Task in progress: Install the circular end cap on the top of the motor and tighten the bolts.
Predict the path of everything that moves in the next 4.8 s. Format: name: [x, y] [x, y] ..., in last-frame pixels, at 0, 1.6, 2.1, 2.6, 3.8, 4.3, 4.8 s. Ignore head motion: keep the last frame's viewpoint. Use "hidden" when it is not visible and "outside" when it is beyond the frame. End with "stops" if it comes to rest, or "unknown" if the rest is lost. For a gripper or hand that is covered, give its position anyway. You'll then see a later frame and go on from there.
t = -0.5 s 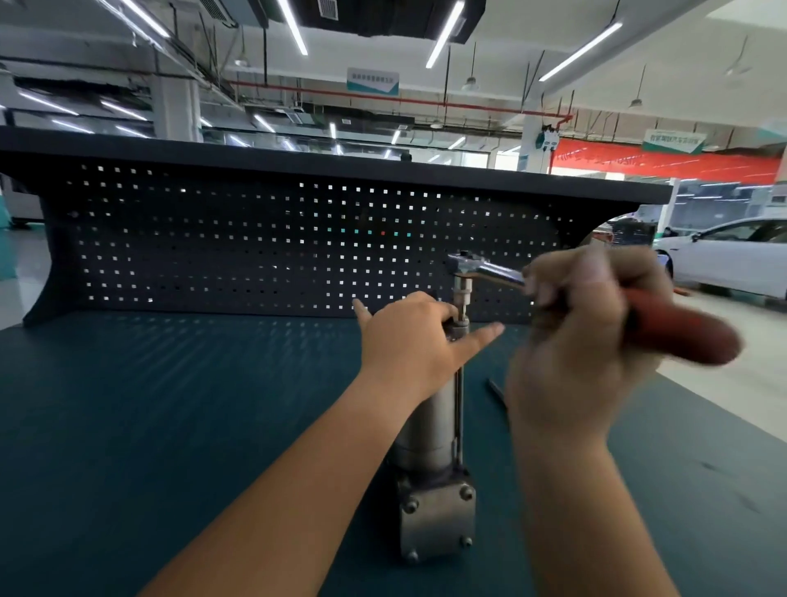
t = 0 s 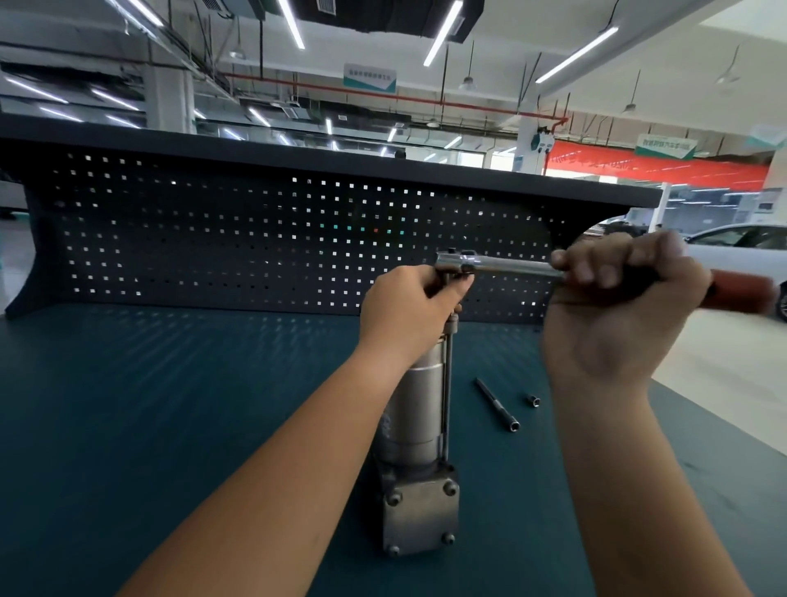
ratchet wrench with red handle: [603, 277] hidden hidden hidden [571, 437] [562, 405] [560, 410]
cylindrical metal motor: [414, 421] hidden hidden hidden [416, 427] [418, 424] [375, 423]

